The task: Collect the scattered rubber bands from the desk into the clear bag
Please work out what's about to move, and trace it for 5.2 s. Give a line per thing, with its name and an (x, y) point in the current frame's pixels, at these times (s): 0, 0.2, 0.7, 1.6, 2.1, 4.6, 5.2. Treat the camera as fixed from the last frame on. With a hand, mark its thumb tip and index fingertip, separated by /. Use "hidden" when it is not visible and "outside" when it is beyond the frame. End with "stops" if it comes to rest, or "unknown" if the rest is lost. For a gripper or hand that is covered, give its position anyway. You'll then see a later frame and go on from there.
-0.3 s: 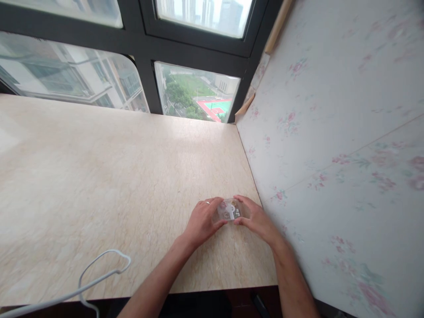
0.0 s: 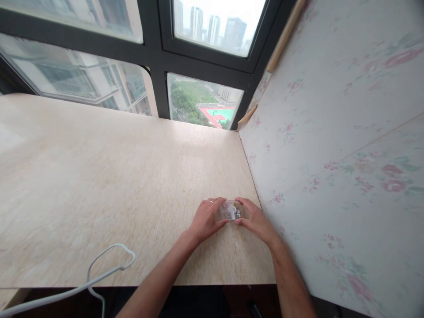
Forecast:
clear plastic lid with white print: (232, 210) (230, 211) (225, 218) (229, 215) (229, 215) (140, 214) (154, 195)
small clear plastic box: (232, 212) (230, 213) (225, 220) (229, 217) (229, 217) (136, 219) (126, 224)
bunch of colored rubber bands: (232, 211) (230, 212) (225, 219) (228, 216) (228, 216) (136, 219) (128, 223)
left hand: (227, 221)/(228, 202) (226, 222)/(223, 197) (195, 221)/(196, 206) (145, 222)/(150, 219) (147, 222)/(150, 218) (144, 226)/(146, 206) (114, 230)/(129, 207)
right hand: (237, 222)/(234, 199) (235, 221)/(233, 200) (219, 227)/(223, 206) (171, 233)/(172, 242) (198, 253)/(193, 250) (139, 227)/(135, 221) (149, 203)/(148, 190)

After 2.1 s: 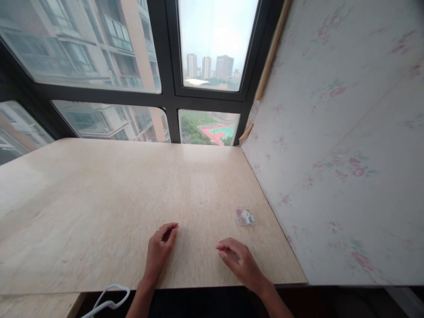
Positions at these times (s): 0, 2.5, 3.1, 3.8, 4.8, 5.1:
clear plastic lid with white print: (244, 216) (174, 219) (184, 202) (190, 204) (228, 197) (256, 202)
small clear plastic box: (244, 218) (170, 223) (164, 227) hidden (166, 213) (213, 211)
bunch of colored rubber bands: (244, 217) (170, 223) (165, 226) hidden (122, 203) (122, 203)
left hand: (176, 229)/(178, 226) (177, 229)/(175, 214) (157, 231)/(164, 215) unknown
right hand: (223, 251)/(218, 250) (174, 228)/(170, 225) (181, 207)/(177, 200) (187, 212)/(183, 203) (233, 192)/(222, 193) (261, 198)/(254, 196)

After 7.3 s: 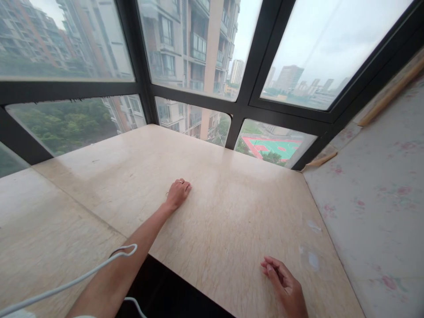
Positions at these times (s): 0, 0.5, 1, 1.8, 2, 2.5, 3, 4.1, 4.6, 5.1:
bunch of colored rubber bands: (182, 190) (179, 189) (175, 191) (172, 195) (172, 195) (179, 194) (190, 190) (188, 194) stops
left hand: (190, 187)/(189, 187) (184, 181)/(182, 188) (177, 164)/(178, 168) (166, 173)/(164, 170) (177, 190)/(172, 182) (176, 200)/(179, 199) (195, 187)/(194, 184) (176, 178)/(177, 176) (179, 182)/(181, 177) (210, 191)/(211, 191)

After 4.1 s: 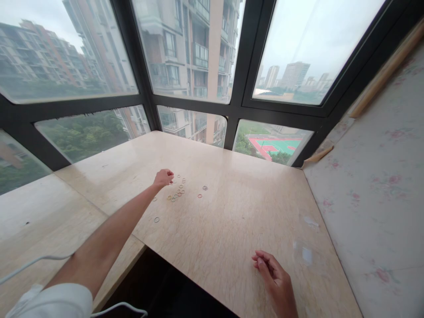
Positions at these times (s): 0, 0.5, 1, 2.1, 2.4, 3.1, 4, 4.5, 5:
left hand: (174, 178)/(175, 177) (176, 182)/(179, 177) (206, 189)/(207, 190) (187, 169)/(186, 166) (186, 169)/(186, 162) (215, 216)/(215, 203) (180, 200)/(183, 194) (171, 196)/(173, 187) (199, 196)/(201, 193)

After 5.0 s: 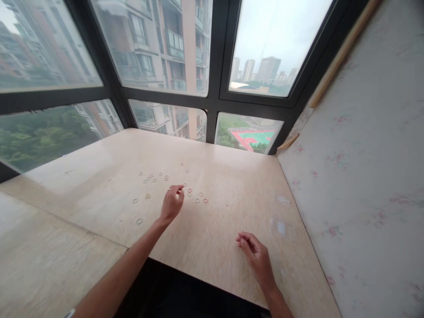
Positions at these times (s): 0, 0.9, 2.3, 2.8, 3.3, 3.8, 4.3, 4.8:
yellow rubber band: (148, 196) (148, 196) (146, 198) (179, 198) (268, 221) (286, 220) hidden hidden
left hand: (182, 191)/(184, 188) (221, 218)/(224, 217) unknown
right hand: (242, 239)/(238, 236) (241, 239)/(238, 235) (151, 199)/(150, 200) (185, 195)/(188, 195) (269, 220)/(272, 219) (287, 221)/(287, 219) (261, 242)/(257, 241) (258, 244)/(256, 242)

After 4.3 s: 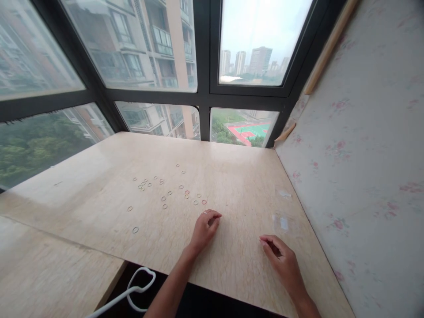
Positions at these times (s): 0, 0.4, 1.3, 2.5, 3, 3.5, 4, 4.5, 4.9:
yellow rubber band: (130, 208) (130, 208) (141, 204) (276, 210) hidden hidden hidden hidden hidden
pale rubber band: (199, 195) (199, 195) (199, 195) (199, 195) (199, 195) (199, 195) (200, 196) (201, 197) (214, 194)
left hand: (218, 219)/(222, 219) (168, 201)/(171, 200) (140, 206)/(141, 208) (276, 212)/(280, 209) (281, 231)/(277, 206) (236, 215)/(239, 210) (225, 214)/(228, 215) stops
right hand: (264, 241)/(261, 241) (262, 244)/(259, 241) (260, 243)/(259, 240) (265, 243)/(258, 240) (264, 241)/(259, 241) (257, 234)/(255, 232) (204, 195)/(199, 194) (202, 198)/(202, 200) (215, 194)/(214, 196)

